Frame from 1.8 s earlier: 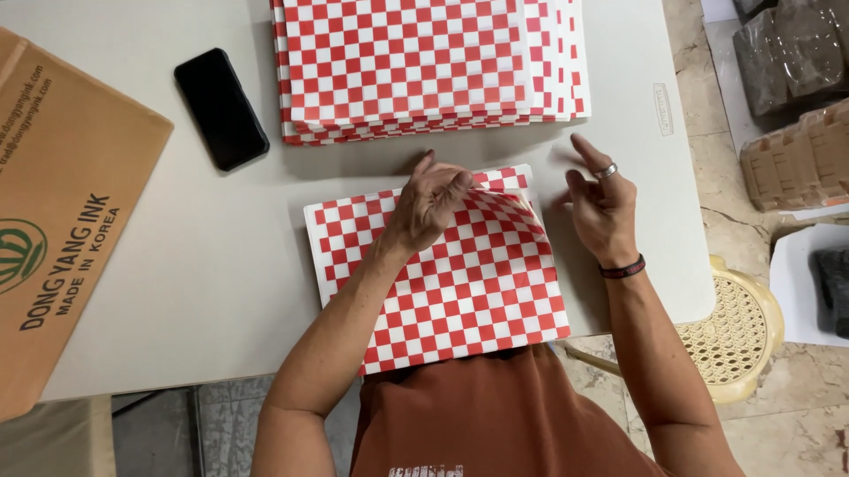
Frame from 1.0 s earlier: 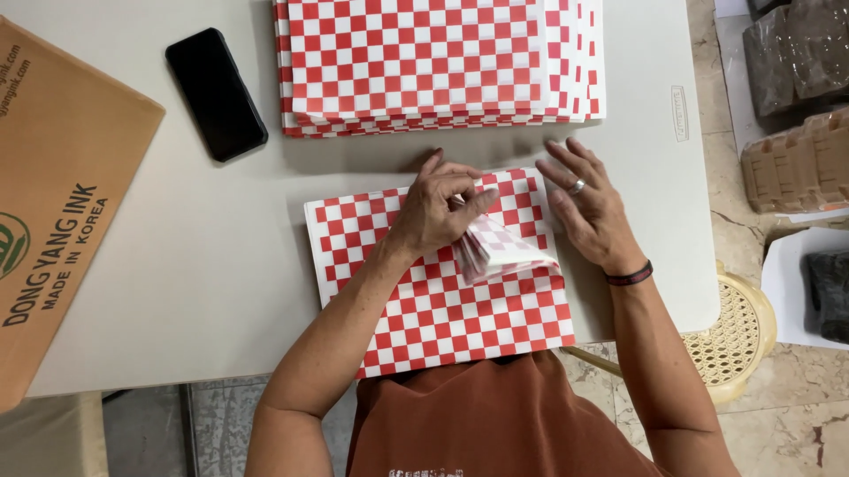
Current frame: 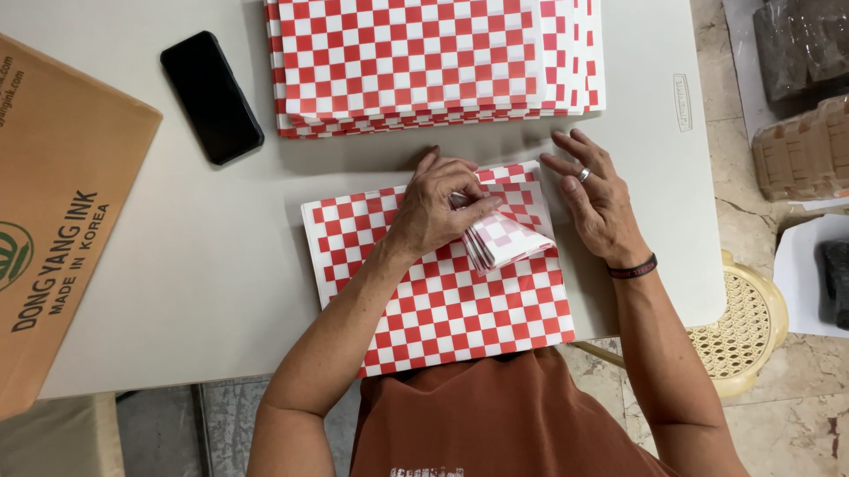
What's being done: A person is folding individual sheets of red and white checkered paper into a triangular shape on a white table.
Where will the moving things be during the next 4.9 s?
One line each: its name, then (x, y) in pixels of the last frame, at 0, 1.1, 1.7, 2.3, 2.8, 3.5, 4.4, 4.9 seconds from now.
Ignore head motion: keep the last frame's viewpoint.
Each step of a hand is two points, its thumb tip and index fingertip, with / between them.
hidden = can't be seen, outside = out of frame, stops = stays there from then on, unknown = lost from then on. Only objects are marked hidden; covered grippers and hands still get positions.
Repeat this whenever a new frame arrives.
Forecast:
left hand: (498, 205)/(479, 203) (495, 192)/(478, 207) (503, 203)/(487, 177) (496, 200)/(483, 190) (501, 193)/(473, 202) (496, 188)/(475, 202) (497, 192)/(472, 200) (494, 182)/(475, 205)
right hand: (566, 179)/(543, 156) (556, 186)/(528, 170) (563, 188)/(535, 159) (558, 187)/(530, 157) (547, 191)/(520, 172) (560, 183)/(528, 172) (552, 189)/(521, 176) (562, 183)/(528, 170)

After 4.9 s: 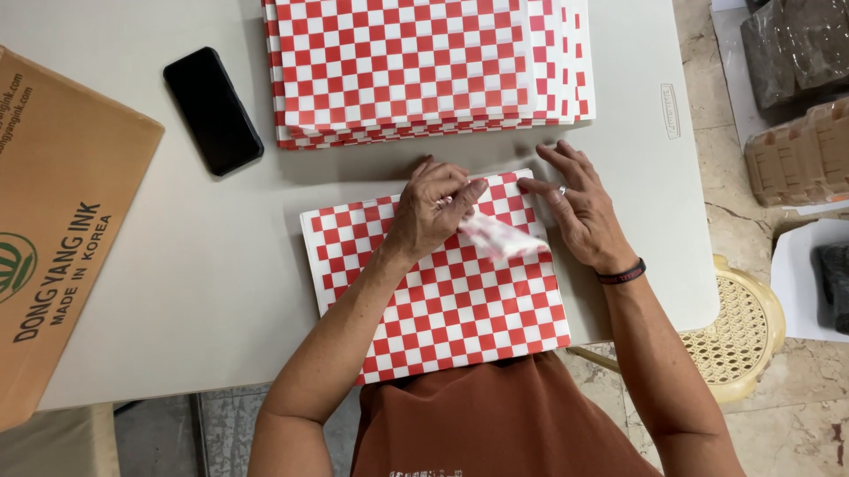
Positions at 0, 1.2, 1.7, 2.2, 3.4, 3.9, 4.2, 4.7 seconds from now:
thin batch of red and white checkered sheets: (434, 282) (434, 281) (436, 283) (432, 282) (438, 297) (450, 289) (456, 280) (432, 311)
left hand: (486, 190)/(468, 213) (491, 199)/(467, 210) (494, 201)/(466, 209) (486, 191)/(465, 204) (429, 229)/(440, 186) (327, 335)/(328, 345) (331, 336)/(325, 306) (313, 309)/(302, 324)
right hand: (552, 191)/(520, 179) (554, 192)/(522, 173) (545, 194)/(516, 183) (559, 187)/(523, 180) (527, 260)/(521, 260) (585, 268)/(580, 264) (579, 277)/(580, 259) (652, 370)/(594, 294)

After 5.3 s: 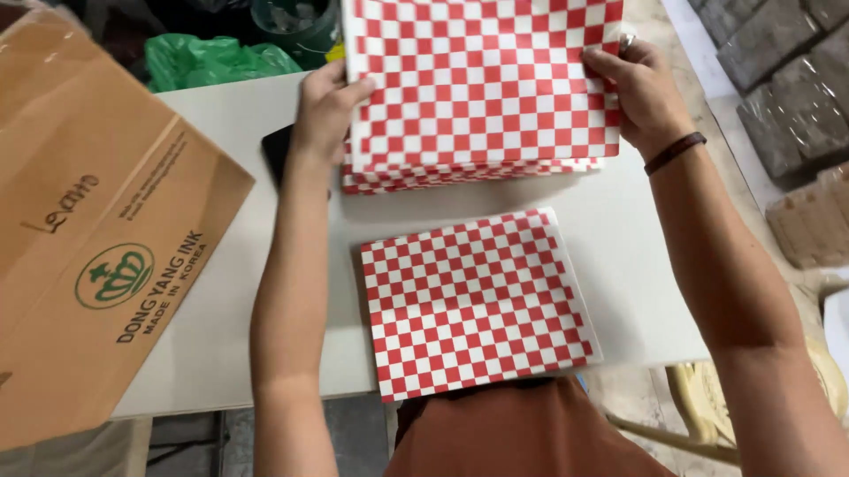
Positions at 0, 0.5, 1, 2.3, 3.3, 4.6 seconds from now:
thin batch of red and white checkered sheets: (486, 73) (476, 86) (477, 97) (473, 108) stops
stack of red and white checkered sheets: (475, 303) (475, 303) (475, 303) (478, 294) (478, 296) (523, 343)
left hand: (374, 82)/(377, 67) (390, 96)/(385, 95) (393, 107)/(380, 116) (408, 257)/(375, 235) (434, 249)/(401, 223) (474, 312)/(466, 309)
right hand: (582, 54)/(582, 55) (548, 64)/(555, 66) (551, 81)/(563, 88) (553, 236)/(562, 238) (508, 272)/(516, 269) (628, 361)/(607, 308)

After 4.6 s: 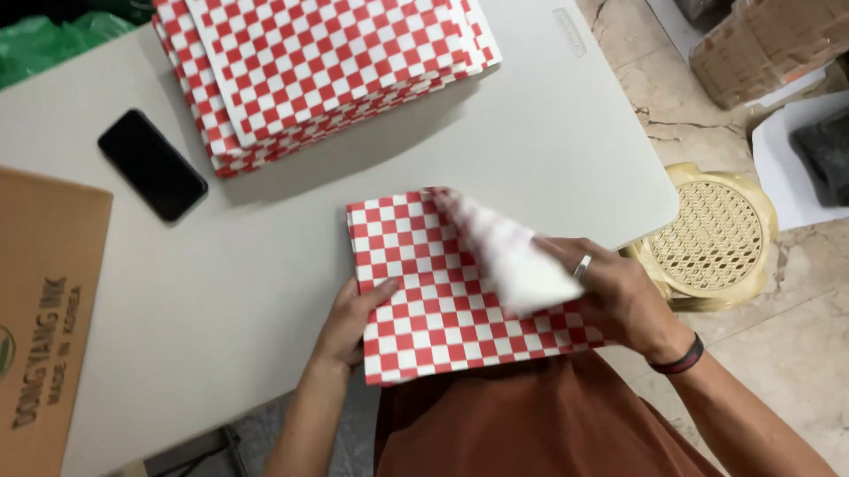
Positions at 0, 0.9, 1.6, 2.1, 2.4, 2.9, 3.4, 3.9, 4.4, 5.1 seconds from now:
stack of red and white checkered sheets: (464, 289) (442, 292) (423, 265) (434, 206) (431, 232) (410, 233) (405, 249) stops
left hand: (397, 279)/(394, 274) (371, 290)/(359, 260) (334, 297)/(313, 281) (262, 305)/(226, 284) (286, 316)/(264, 269) (278, 270)/(281, 247) (314, 252)/(262, 220) (425, 166)/(409, 153) (420, 168)/(412, 152) (420, 188)/(415, 186)
right hand: (562, 285)/(528, 237) (548, 289)/(509, 293) (492, 218)/(510, 191) (552, 183)/(554, 155) (519, 200)/(513, 166) (513, 168)/(503, 155) (451, 189)/(497, 197) (463, 174)/(465, 138) (453, 185)/(447, 153) (478, 144)/(481, 111)

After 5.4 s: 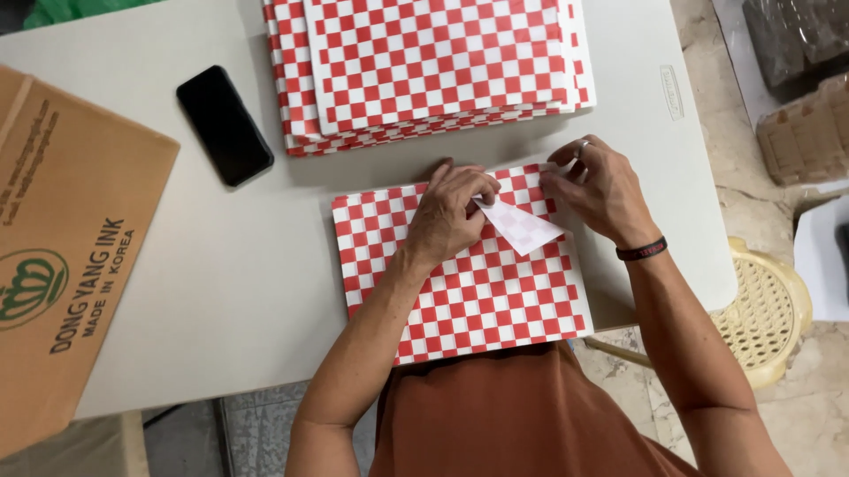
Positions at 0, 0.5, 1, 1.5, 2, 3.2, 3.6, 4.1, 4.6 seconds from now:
left hand: (482, 211)/(486, 207) (486, 208)/(489, 205) (511, 210)/(515, 188) (499, 231)/(500, 207) (493, 205)/(497, 188) (506, 218)/(497, 197) (494, 209)/(494, 193) (492, 210)/(504, 171) (484, 201)/(509, 194)
right hand: (542, 178)/(553, 162) (541, 184)/(540, 175) (559, 165)/(572, 121) (570, 190)/(549, 172) (601, 181)/(566, 151) (562, 190)/(537, 177) (593, 207)/(556, 161) (528, 212)/(531, 219) (522, 248)/(509, 220)

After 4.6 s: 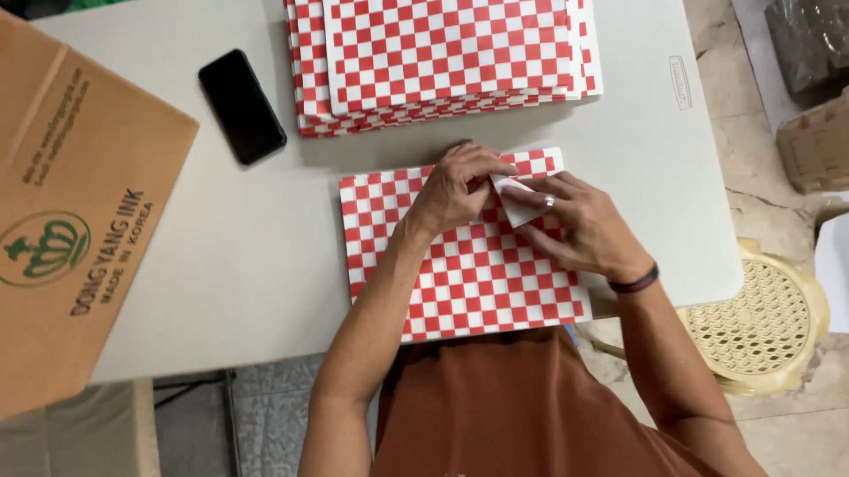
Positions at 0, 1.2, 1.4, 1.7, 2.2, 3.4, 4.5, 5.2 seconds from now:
left hand: (489, 184)/(513, 175) (484, 185)/(496, 187) (486, 181)/(499, 184) (492, 179)/(501, 182) (510, 199)/(505, 179) (504, 188)/(515, 157) (504, 203)/(495, 193) (507, 204)/(496, 189)
right hand: (523, 224)/(512, 197) (576, 165)/(546, 154) (563, 167)/(536, 161) (605, 154)/(565, 135) (573, 161)/(545, 155) (612, 149)/(589, 123) (535, 168)/(537, 146) (517, 196)/(551, 206)

